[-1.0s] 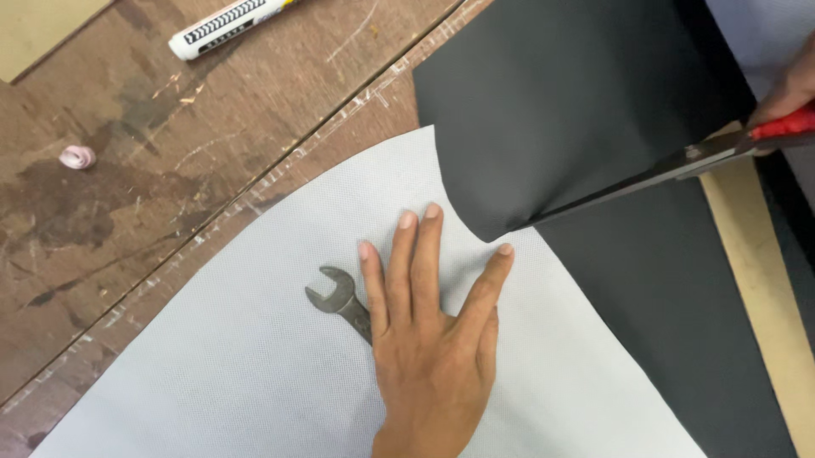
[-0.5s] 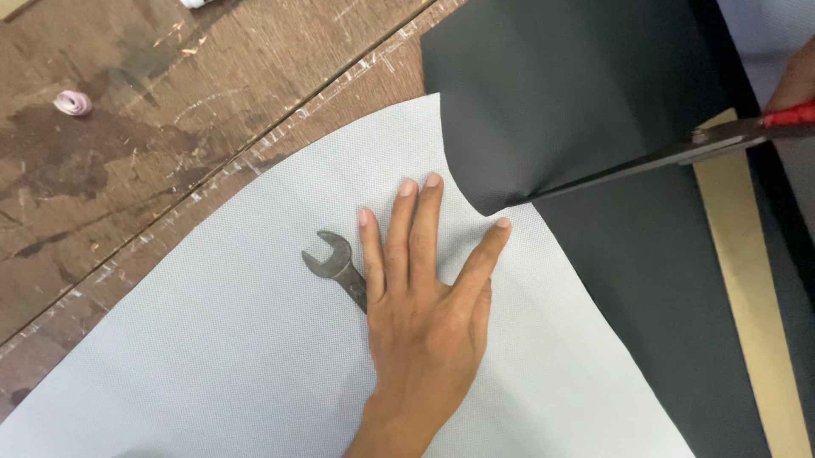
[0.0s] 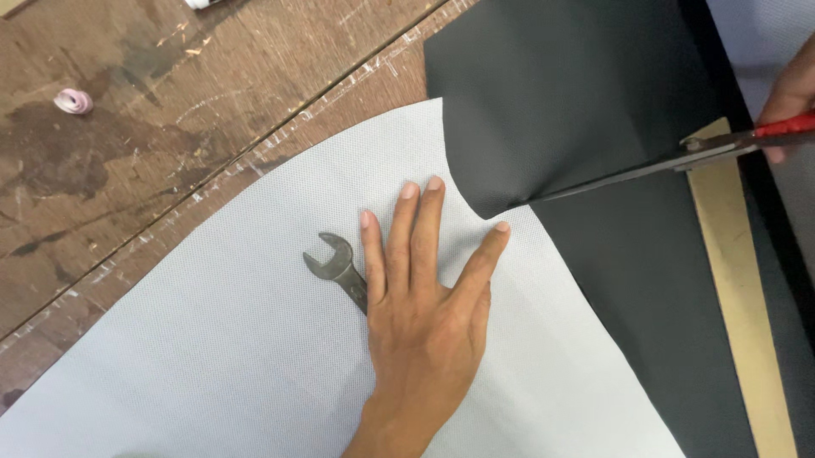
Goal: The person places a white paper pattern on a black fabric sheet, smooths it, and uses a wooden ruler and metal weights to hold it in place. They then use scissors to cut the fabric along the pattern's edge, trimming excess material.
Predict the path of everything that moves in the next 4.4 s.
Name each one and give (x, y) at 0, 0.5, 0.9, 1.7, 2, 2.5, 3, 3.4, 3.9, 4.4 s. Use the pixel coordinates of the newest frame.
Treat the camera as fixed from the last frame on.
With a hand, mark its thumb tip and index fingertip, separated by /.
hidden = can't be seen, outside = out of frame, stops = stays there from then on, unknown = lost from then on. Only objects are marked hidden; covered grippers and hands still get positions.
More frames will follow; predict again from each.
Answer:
red-handled scissors: (695, 153) (683, 162) (665, 176) (605, 266) (588, 277) (579, 276) (555, 279) (533, 284) (506, 279) (478, 263)
left hand: (483, 271)/(500, 231) (488, 264)/(477, 232) (487, 264)/(470, 225) (467, 253)/(454, 200) (469, 251)/(447, 192) (468, 248)/(449, 189) (427, 175)/(439, 149) (426, 178)/(434, 149) (423, 171)/(426, 129) (423, 173)/(424, 122)
right hand: (719, 204)/(674, 175) (715, 219)/(672, 187) (709, 229)/(667, 197) (653, 345)/(648, 307) (623, 362)/(629, 333) (604, 365)/(614, 338) (564, 363)/(583, 339) (528, 374)/(550, 351) (485, 365)/(502, 352) (446, 345)/(459, 332)

